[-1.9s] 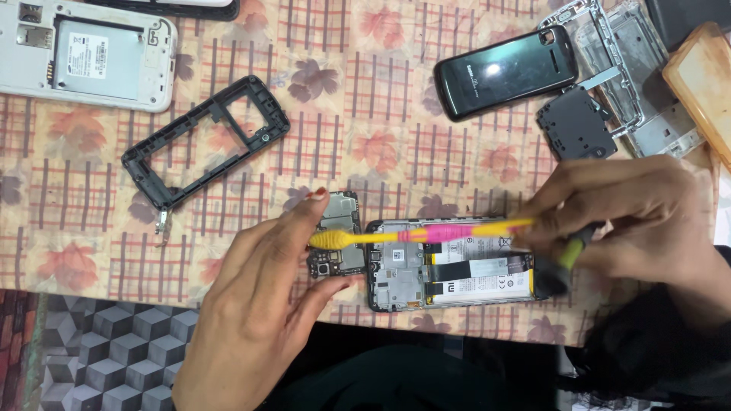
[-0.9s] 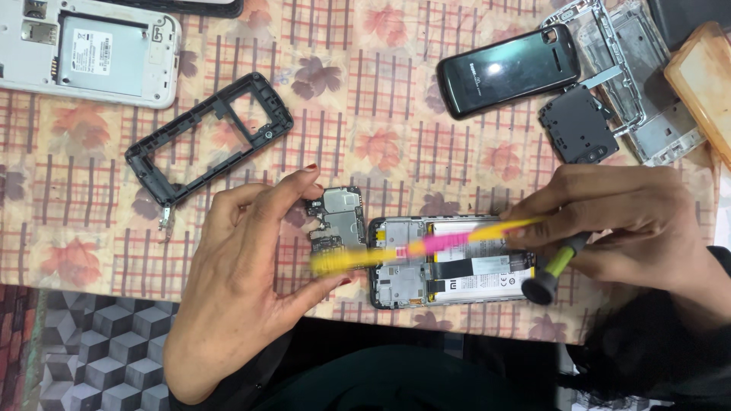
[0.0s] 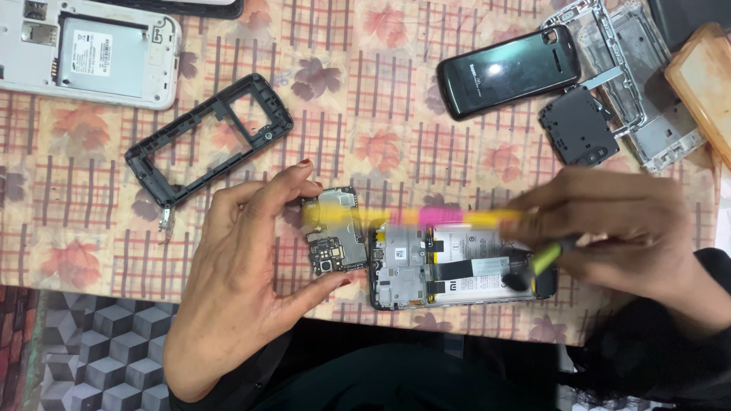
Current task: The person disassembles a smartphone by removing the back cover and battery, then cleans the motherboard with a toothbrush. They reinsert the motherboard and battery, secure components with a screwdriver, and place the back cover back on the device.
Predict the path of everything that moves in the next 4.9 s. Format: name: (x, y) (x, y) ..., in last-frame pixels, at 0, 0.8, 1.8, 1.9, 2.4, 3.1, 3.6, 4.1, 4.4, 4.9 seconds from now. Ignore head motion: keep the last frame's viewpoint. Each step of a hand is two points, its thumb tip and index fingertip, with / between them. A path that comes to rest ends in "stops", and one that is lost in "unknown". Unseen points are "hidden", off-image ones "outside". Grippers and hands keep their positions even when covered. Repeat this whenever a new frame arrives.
yellow and pink toothbrush: (428, 216) (424, 246) (446, 241) (456, 172) (453, 235) (461, 238) (448, 178) (446, 192) (439, 189) (428, 199)
black and green screwdriver: (546, 258) (543, 254) (568, 246) (567, 209) (575, 216) (593, 203) (570, 192) (553, 196) (544, 203) (527, 213)
phone motherboard: (335, 231) (333, 229) (335, 228) (335, 229) (334, 228) (321, 208) (331, 224) (332, 230) stops
left hand: (352, 285)/(299, 165) (350, 289)/(304, 166) (343, 282)/(305, 168) (350, 283)/(307, 171) (338, 273)/(312, 184) (315, 230)/(301, 158) (340, 280)/(306, 158) (337, 279)/(304, 150) (334, 280)/(301, 156) (335, 282)/(300, 156)
right hand: (544, 227)/(529, 231) (535, 239)/(517, 239) (559, 229)/(544, 235) (548, 195)/(550, 193) (549, 220)/(549, 205) (550, 197)/(542, 184) (558, 200)/(539, 182) (545, 200)/(537, 180) (539, 204)/(526, 184) (512, 213)/(511, 195)

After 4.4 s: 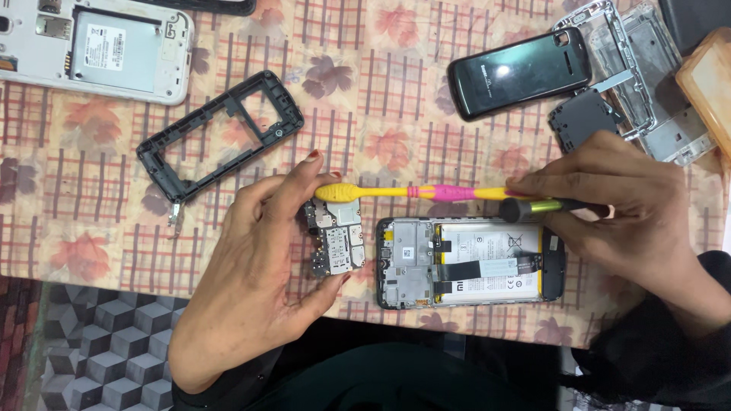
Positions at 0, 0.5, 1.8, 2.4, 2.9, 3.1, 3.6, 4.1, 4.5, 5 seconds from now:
yellow and pink toothbrush: (443, 193) (433, 202) (454, 168) (444, 164) stops
black and green screwdriver: (548, 207) (531, 216) (549, 178) (565, 286) (481, 332) (481, 339) (449, 350) (439, 353) (457, 349) (504, 306)
phone motherboard: (337, 232) (336, 231) (325, 205) (311, 202) stops
left hand: (340, 281)/(309, 158) (341, 283)/(308, 158) (331, 255)/(311, 165) (372, 280)/(371, 254) (357, 284)/(376, 254) (360, 281)/(377, 254) (366, 285)/(376, 255) (365, 285)/(377, 255) (363, 285)/(374, 255) (365, 301)/(379, 268)
right hand: (543, 208)/(530, 188) (516, 217)/(515, 199) (536, 195)/(532, 165) (507, 288)/(534, 271) (470, 343)/(451, 321) (470, 346)/(453, 330) (450, 335)/(429, 332) (456, 344)/(423, 341) (452, 357)/(449, 335) (483, 316)/(486, 279)

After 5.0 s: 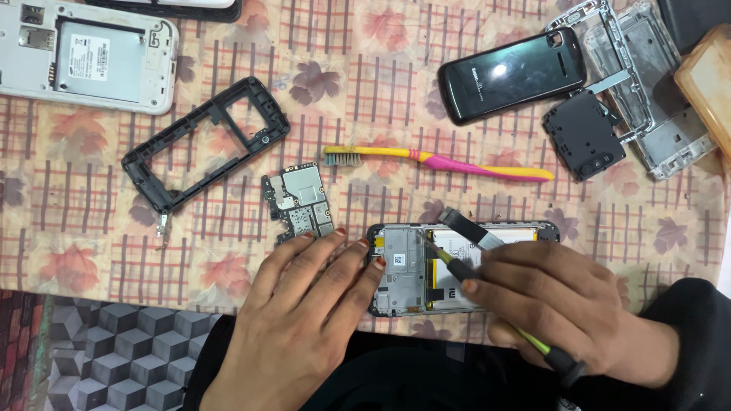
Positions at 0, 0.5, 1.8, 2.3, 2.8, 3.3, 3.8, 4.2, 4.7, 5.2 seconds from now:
black and green screwdriver: (497, 306) (512, 248) (712, 144) (627, 119) (531, 248) (514, 221) (518, 211) (537, 187) (512, 263) (532, 291)
opened smartphone body: (460, 268) (453, 268) (455, 264) (436, 279) (419, 303) (403, 318) (380, 271) (394, 265) (450, 264) (448, 263)
white Mi battery: (477, 263) (471, 270) (650, 207) (625, 199) (631, 185) stops
left hand: (357, 298)/(372, 266) (411, 332)/(403, 257) (411, 324)/(405, 247) (391, 349)/(361, 272) (374, 376)/(337, 304) (354, 388)/(286, 306) (335, 337)/(240, 276) (354, 333)/(268, 277) (401, 336)/(374, 256) (378, 322)/(367, 281)
right hand: (475, 316)/(480, 278) (499, 267)/(492, 230) (708, 138)/(676, 142) (628, 128)/(653, 111) (525, 223)/(475, 216) (519, 206)/(488, 196) (523, 212)/(490, 191) (534, 201)/(519, 178) (488, 310)/(463, 227) (526, 339)/(509, 289)

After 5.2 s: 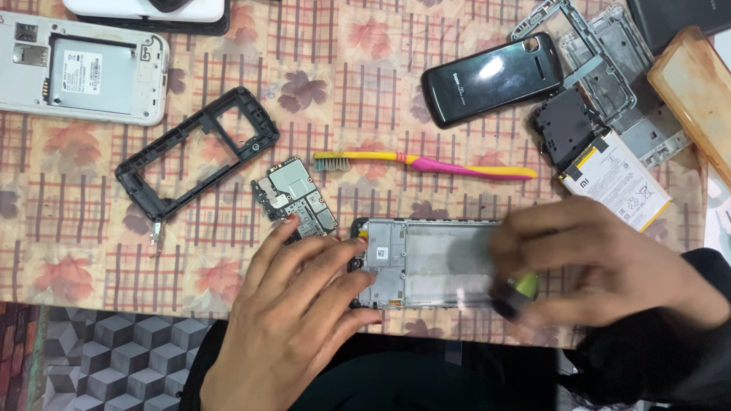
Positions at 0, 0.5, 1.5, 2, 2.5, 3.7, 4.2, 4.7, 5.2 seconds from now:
black and green screwdriver: (525, 285) (620, 324) (520, 313) stops
phone motherboard: (295, 199) (295, 199) (294, 226) (371, 265) (372, 271) (377, 277) (372, 268) stops
opened smartphone body: (443, 264) (446, 262) (430, 272) (437, 271) stops
left hand: (377, 320)/(366, 279) (355, 304)/(354, 289) (321, 264)/(255, 211) (365, 308)/(352, 279) (377, 323)/(358, 250) (402, 338)/(360, 276) (383, 326)/(365, 263) (373, 324)/(354, 273) (351, 280)/(347, 267)
right hand: (521, 332)/(503, 285) (679, 394)/(605, 378) (502, 343)/(521, 313) (501, 341)/(523, 312) (501, 341)/(522, 315) (500, 334)/(519, 309) stops

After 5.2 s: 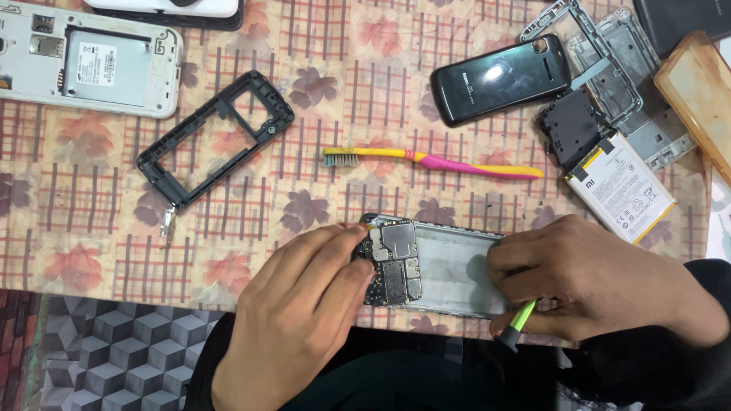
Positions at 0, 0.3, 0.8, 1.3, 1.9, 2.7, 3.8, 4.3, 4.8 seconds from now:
phone motherboard: (391, 265) (394, 265) (391, 266) (392, 264) (398, 262) (379, 233) (384, 258) stops
left hand: (363, 277)/(360, 264) (364, 274)/(361, 254) (366, 277)/(360, 265) (381, 274)/(369, 242) (404, 313)/(408, 242) (344, 269)/(344, 233) (393, 309)/(381, 214) (385, 313)/(372, 239) (382, 317)/(356, 260)
right hand: (506, 338)/(527, 311) (504, 334)/(532, 306) (496, 331)/(526, 304) stops

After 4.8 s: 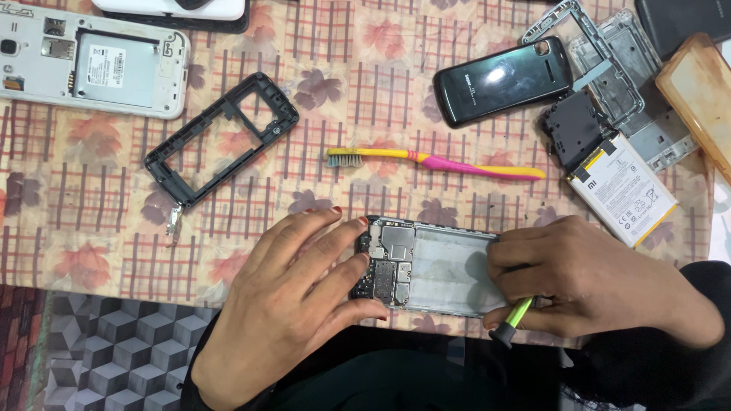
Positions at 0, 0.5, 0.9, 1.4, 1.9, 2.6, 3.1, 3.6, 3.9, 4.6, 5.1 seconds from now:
black and green screwdriver: (521, 309) (520, 308) (523, 310) (528, 303) (542, 195) (629, 197) (629, 201) (617, 193) (629, 184) (616, 191) (625, 213)
left hand: (384, 318)/(359, 261) (380, 309)/(355, 258) (391, 303)/(373, 252) (391, 299)/(383, 258) (386, 305)/(382, 268) (388, 308)/(383, 257) (383, 296)/(381, 250) (384, 294)/(380, 253) (381, 293)/(380, 252) (380, 294)/(382, 251) (395, 318)/(400, 239)
right hand: (500, 331)/(525, 306) (501, 328)/(527, 302) (501, 331)/(522, 304) (522, 324)/(517, 304) (531, 210)/(539, 173) (606, 187)/(613, 166) (614, 197)/(609, 183) (612, 189)/(610, 174) (617, 183)/(613, 169) (609, 186)/(604, 173) (615, 215)/(615, 191)

